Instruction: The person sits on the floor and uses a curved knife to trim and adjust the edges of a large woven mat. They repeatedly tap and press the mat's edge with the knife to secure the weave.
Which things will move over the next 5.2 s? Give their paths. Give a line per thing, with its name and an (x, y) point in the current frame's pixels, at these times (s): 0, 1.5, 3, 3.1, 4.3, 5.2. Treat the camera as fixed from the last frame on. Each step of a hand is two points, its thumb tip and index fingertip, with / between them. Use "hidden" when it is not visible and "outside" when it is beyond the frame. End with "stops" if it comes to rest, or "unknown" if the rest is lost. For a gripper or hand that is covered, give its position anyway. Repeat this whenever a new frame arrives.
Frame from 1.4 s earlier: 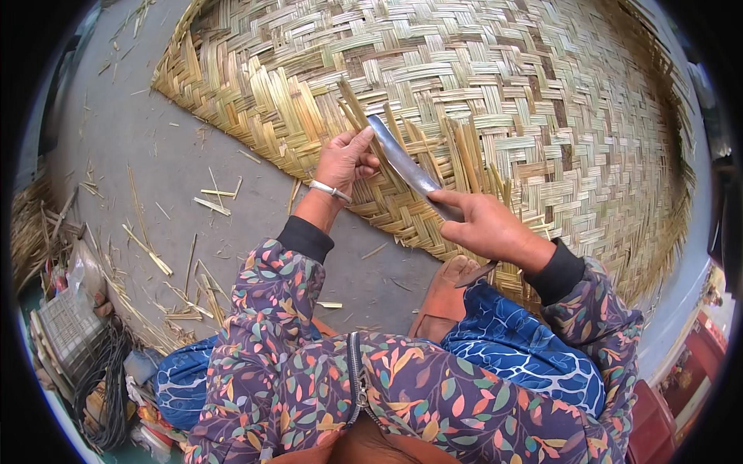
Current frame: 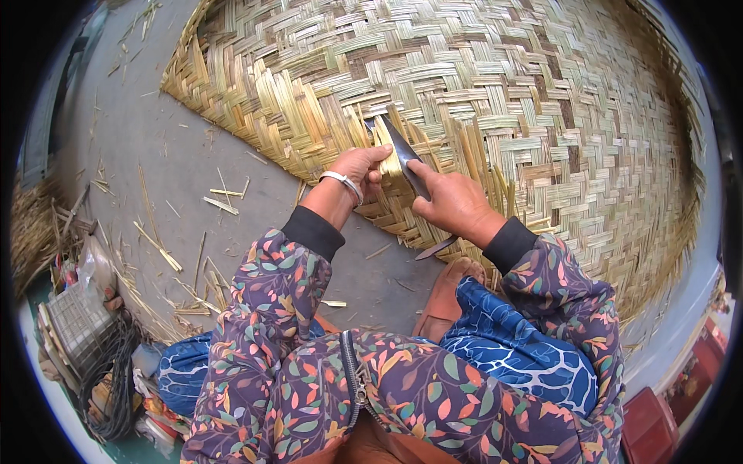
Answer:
curved metal knife: (409, 160) (410, 158) (432, 195) (433, 194) (405, 167) (437, 175)
left hand: (390, 146)/(384, 155) (390, 141)/(383, 156) (388, 141)/(381, 151) (388, 141)/(382, 152) (383, 135)/(379, 152) (384, 143)/(363, 154)
right hand: (422, 202)/(413, 163) (427, 201)/(413, 163) (487, 272)/(471, 229) (486, 271)/(471, 228) (425, 218)/(418, 184) (486, 253)/(475, 211)

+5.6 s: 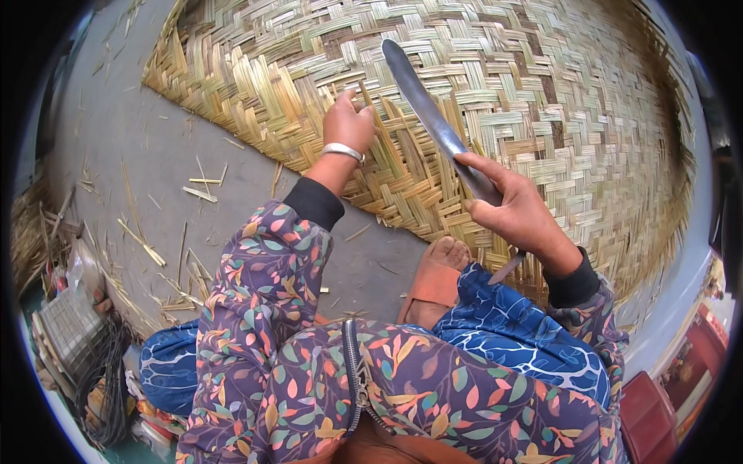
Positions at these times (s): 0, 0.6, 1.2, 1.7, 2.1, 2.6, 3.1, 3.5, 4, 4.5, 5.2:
curved metal knife: (434, 121) (413, 155) (413, 156) (405, 147) (403, 147) (425, 150) (444, 123) (447, 121) (444, 126) (435, 163) (441, 162)
left hand: (370, 106)/(358, 97) (376, 129)/(369, 143) (372, 128)/(370, 137) (375, 124)/(373, 137) (378, 122)/(374, 135) (388, 145)/(363, 153) (405, 147)/(392, 133) (409, 140)/(394, 136) (419, 140)/(413, 136) (402, 142)/(397, 143) (408, 142)/(407, 142)
right hand: (477, 206)/(464, 156) (460, 222)/(446, 186) (463, 216)/(445, 186) (428, 198)/(419, 166) (429, 199)/(417, 166) (476, 216)/(458, 179) (490, 206)/(477, 162) (489, 205)/(477, 159) (490, 212)/(475, 164) (483, 241)/(462, 199) (492, 244)/(469, 198)

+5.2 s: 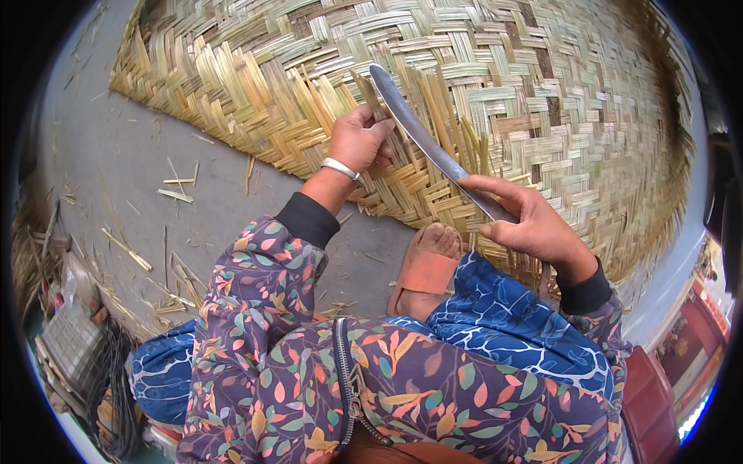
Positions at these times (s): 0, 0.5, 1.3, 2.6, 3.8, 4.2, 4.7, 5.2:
curved metal knife: (428, 145) (408, 159) (410, 137) (453, 144) (453, 142) (447, 156) (447, 155) (447, 170)
left hand: (392, 122)/(390, 123) (374, 125)/(379, 131) (378, 115)/(379, 131) (392, 138)/(367, 143) (435, 142)/(426, 145) (419, 146)/(405, 152) (424, 145)/(411, 150) (416, 158)/(415, 156)
right hand: (488, 235)/(462, 183) (481, 235)/(449, 193) (439, 192)/(427, 153) (513, 220)/(492, 177) (512, 239)/(489, 184) (505, 249)/(483, 196) (505, 234)/(483, 192) (507, 246)/(487, 204)

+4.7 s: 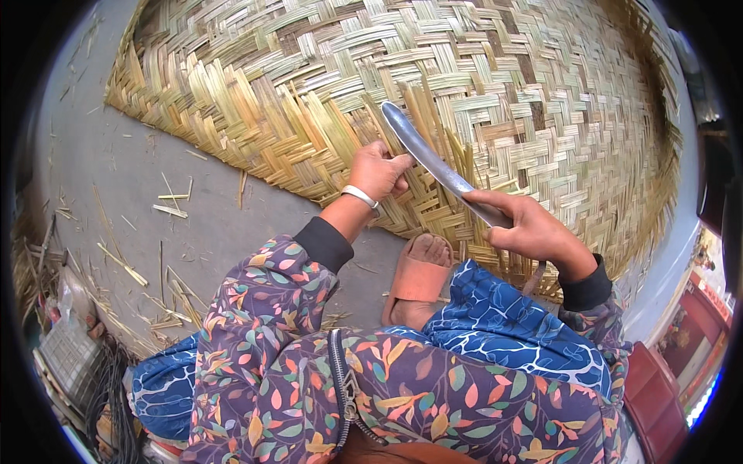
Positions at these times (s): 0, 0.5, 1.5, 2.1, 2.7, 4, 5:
curved metal knife: (433, 164) (433, 178) (422, 161) (422, 159) (438, 169) (228, 70) (407, 177)
left hand: (411, 155)/(398, 161) (404, 168)/(402, 167) (409, 161)/(410, 170) (394, 130)/(395, 148) (407, 206)/(407, 160) (422, 210)/(423, 169) (416, 181)/(422, 156)
right hand: (493, 238)/(470, 198) (495, 249)/(475, 210) (450, 210)/(435, 170) (451, 209)/(435, 168) (490, 237)/(475, 201) (285, 86)/(260, 70) (434, 276)/(440, 187)

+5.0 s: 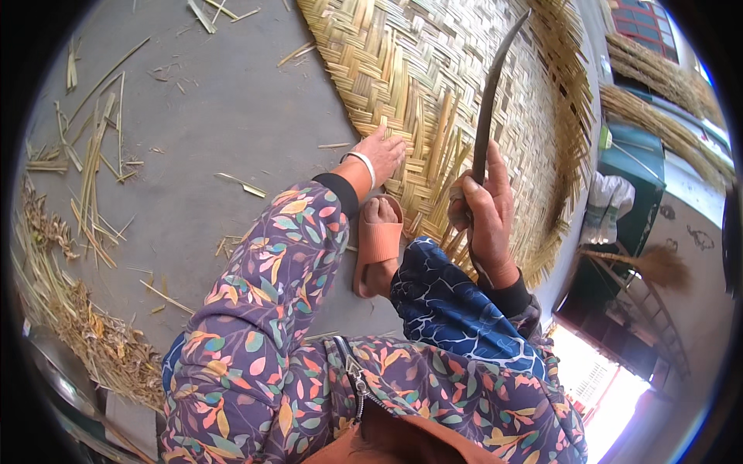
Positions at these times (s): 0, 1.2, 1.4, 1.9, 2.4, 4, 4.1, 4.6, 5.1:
curved metal knife: (484, 118) (466, 191) (457, 181) (431, 171) (434, 174) (414, 191) (413, 190) (416, 147) (414, 140)
left hand: (388, 168)/(399, 154) (373, 173)/(369, 137) (357, 173)/(355, 140) (339, 163)/(348, 148) (363, 132)/(369, 122) (384, 88)/(404, 85) (383, 89)/(401, 89) (385, 79)/(385, 81) (383, 95)/(376, 95)
right hand: (468, 184)/(481, 140) (464, 248)/(466, 220) (458, 241)/(458, 213) (440, 230)/(438, 199) (438, 237)/(441, 205) (455, 235)/(447, 206) (455, 232)/(445, 204) (440, 187)/(436, 165) (433, 176)/(428, 156)

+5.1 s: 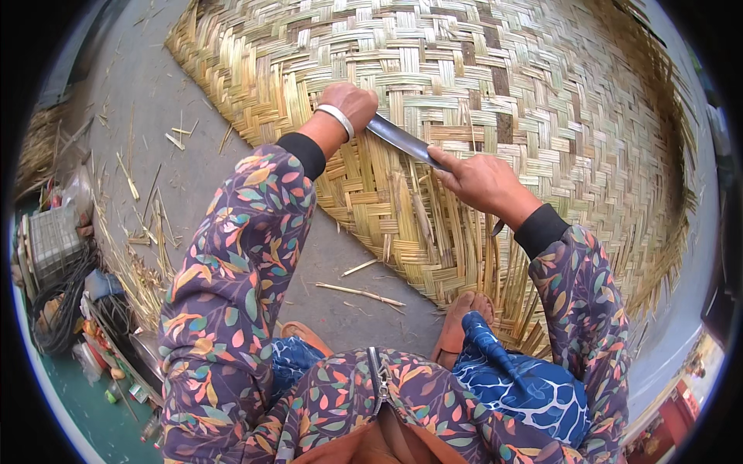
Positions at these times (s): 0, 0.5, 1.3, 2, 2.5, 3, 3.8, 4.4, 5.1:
curved metal knife: (404, 140) (403, 135) (392, 143) (392, 136) (377, 126) (385, 139) (396, 120) (374, 183) (382, 176)
left hand: (361, 104)/(357, 107) (338, 228)/(343, 220) (325, 94)/(327, 92) (348, 105)/(339, 106) (395, 178)/(391, 179) (335, 93)/(347, 86) (350, 215)/(358, 208) (358, 131)/(350, 125) (359, 138)/(358, 146)
right hand: (442, 175)/(434, 150) (450, 179)/(442, 150) (446, 176)/(431, 148) (439, 168)/(429, 146) (417, 164)/(411, 143) (440, 176)/(431, 150) (434, 163)/(432, 141) (438, 268)/(416, 219) (418, 222)/(408, 201)

